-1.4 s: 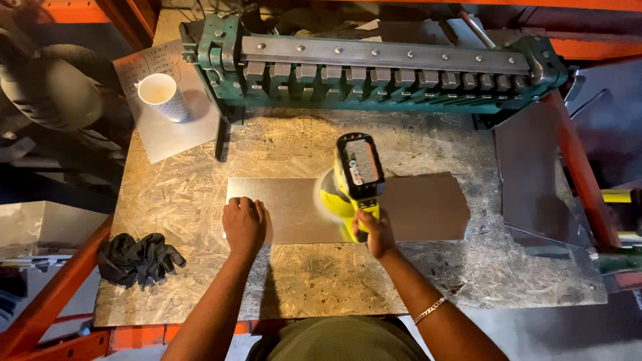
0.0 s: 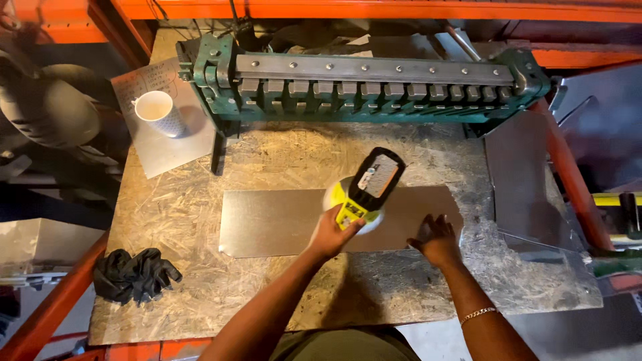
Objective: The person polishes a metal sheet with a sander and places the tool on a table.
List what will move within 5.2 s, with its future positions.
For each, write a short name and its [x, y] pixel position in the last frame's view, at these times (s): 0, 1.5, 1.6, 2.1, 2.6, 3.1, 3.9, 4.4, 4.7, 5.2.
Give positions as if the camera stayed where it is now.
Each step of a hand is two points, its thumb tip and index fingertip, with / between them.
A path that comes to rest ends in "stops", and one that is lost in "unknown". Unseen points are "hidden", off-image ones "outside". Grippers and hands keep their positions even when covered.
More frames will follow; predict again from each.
yellow-green cordless sander: [363, 193] [236, 196] [232, 199] [229, 206] [277, 202] [322, 200] [241, 209] [246, 222] [267, 222] [308, 220]
left hand: [372, 222]/[359, 221] [245, 216]/[239, 225] [241, 218]/[235, 227] [240, 236]/[234, 245] [287, 232]/[278, 236] [331, 232]/[318, 233] [257, 238]/[247, 238] [261, 254]/[254, 256] [280, 255]/[270, 257] [324, 256]/[313, 255]

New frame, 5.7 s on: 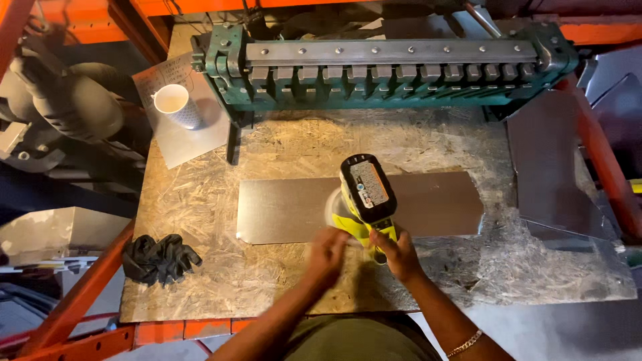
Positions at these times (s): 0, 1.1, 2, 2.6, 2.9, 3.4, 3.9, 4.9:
yellow-green cordless sander: [362, 205] [340, 206] [431, 202] [369, 202] [352, 206] [384, 202] [443, 203] [461, 176]
left hand: [346, 233]/[353, 232] [260, 204]/[256, 202] [261, 205]/[256, 201] [261, 207]/[256, 203] [261, 206]/[256, 203] [262, 204]/[257, 202] [262, 204]/[257, 202] [271, 214]/[260, 207]
right hand: [371, 232]/[371, 236] [352, 232]/[357, 244] [430, 222]/[424, 244] [374, 228]/[373, 239] [354, 244]/[358, 240] [385, 241]/[389, 238] [446, 241]/[447, 246] [455, 202]/[461, 217]

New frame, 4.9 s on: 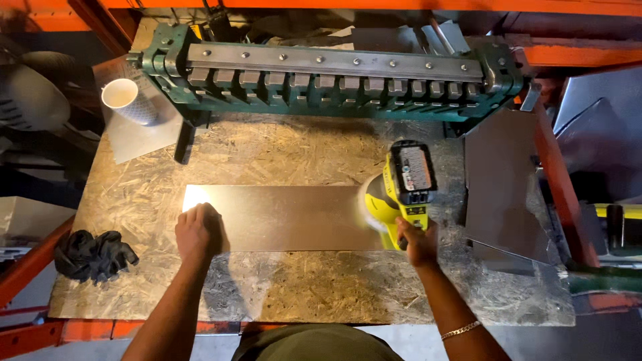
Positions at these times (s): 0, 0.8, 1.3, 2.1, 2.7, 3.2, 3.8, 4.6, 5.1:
yellow-green cordless sander: [402, 193] [400, 213] [376, 191] [337, 209] [332, 196] [306, 195] [304, 219] [324, 193] [277, 200]
right hand: [395, 219]/[399, 234] [400, 248]/[399, 259] [370, 219]/[374, 232] [341, 243]/[358, 239] [327, 225]/[335, 236] [303, 226]/[314, 232] [318, 254]/[319, 253] [323, 220]/[334, 235] [276, 235]/[287, 226]

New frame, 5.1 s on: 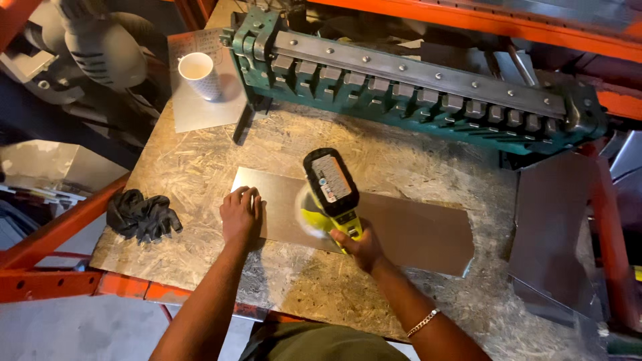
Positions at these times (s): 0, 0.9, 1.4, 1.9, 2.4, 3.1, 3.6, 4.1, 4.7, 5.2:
yellow-green cordless sander: [329, 198] [337, 198] [354, 207] [300, 194] [270, 181] [244, 167] [238, 191] [249, 203] [298, 204] [334, 200]
left hand: [260, 198]/[256, 192] [256, 206]/[256, 190] [336, 241]/[334, 232] [324, 230]/[294, 216] [280, 209]/[277, 217] [254, 193]/[254, 206] [253, 221]/[252, 230] [263, 235]/[261, 243] [303, 242]/[302, 243] [338, 239]/[334, 239]
right hand: [324, 233]/[333, 225] [336, 232]/[342, 232] [339, 243]/[342, 249] [387, 249]/[397, 226] [398, 255]/[421, 229] stops

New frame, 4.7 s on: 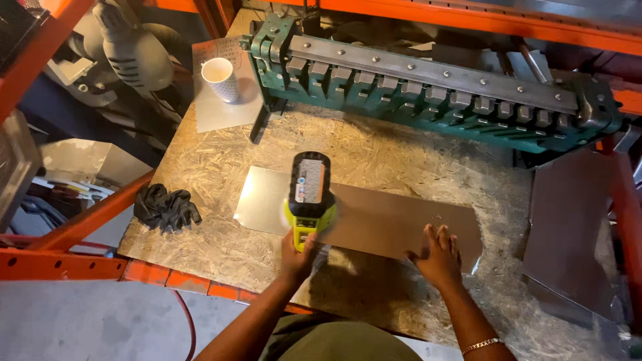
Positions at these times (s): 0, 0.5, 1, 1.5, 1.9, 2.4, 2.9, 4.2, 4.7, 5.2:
yellow-green cordless sander: [309, 198] [344, 195] [317, 189] [297, 203] [324, 204] [357, 206] [384, 213] [433, 227] [482, 223] [433, 208]
left hand: [313, 235]/[313, 235] [347, 232]/[343, 232] [319, 222]/[318, 224] [306, 239]/[304, 244] [324, 239]/[322, 242] [358, 244]/[356, 243] [335, 240]/[333, 235] [275, 207]/[261, 190] stops
right hand: [406, 252]/[430, 226] [406, 251]/[429, 225] [408, 252]/[428, 225] [408, 253]/[430, 227] [408, 253]/[430, 228] [418, 237]/[444, 225] [392, 243]/[381, 248] [442, 255]/[439, 262] [486, 243]/[472, 254] [439, 233]/[438, 239]

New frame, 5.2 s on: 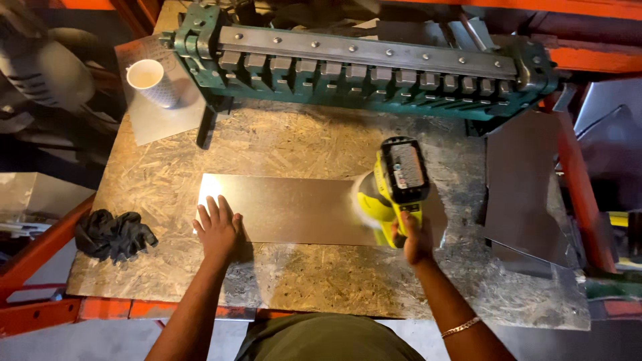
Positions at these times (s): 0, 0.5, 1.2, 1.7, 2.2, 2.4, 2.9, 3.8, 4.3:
yellow-green cordless sander: [395, 189] [336, 180] [277, 176] [240, 176] [226, 198] [227, 195] [231, 194] [189, 189] [126, 179]
left hand: [238, 213]/[220, 198] [240, 214]/[222, 197] [231, 229]/[220, 202] [217, 214]/[195, 183] [249, 205]/[211, 176] [256, 206]/[218, 176] [257, 206]/[214, 170] [207, 202]/[159, 175] [142, 181]/[84, 164]
right hand: [404, 213]/[403, 218] [347, 200]/[347, 217] [287, 196]/[290, 211] [247, 197]/[254, 213] [224, 193]/[223, 224] [223, 202]/[230, 231] [233, 216]/[241, 250] [268, 224]/[264, 213] [357, 263]/[356, 257]

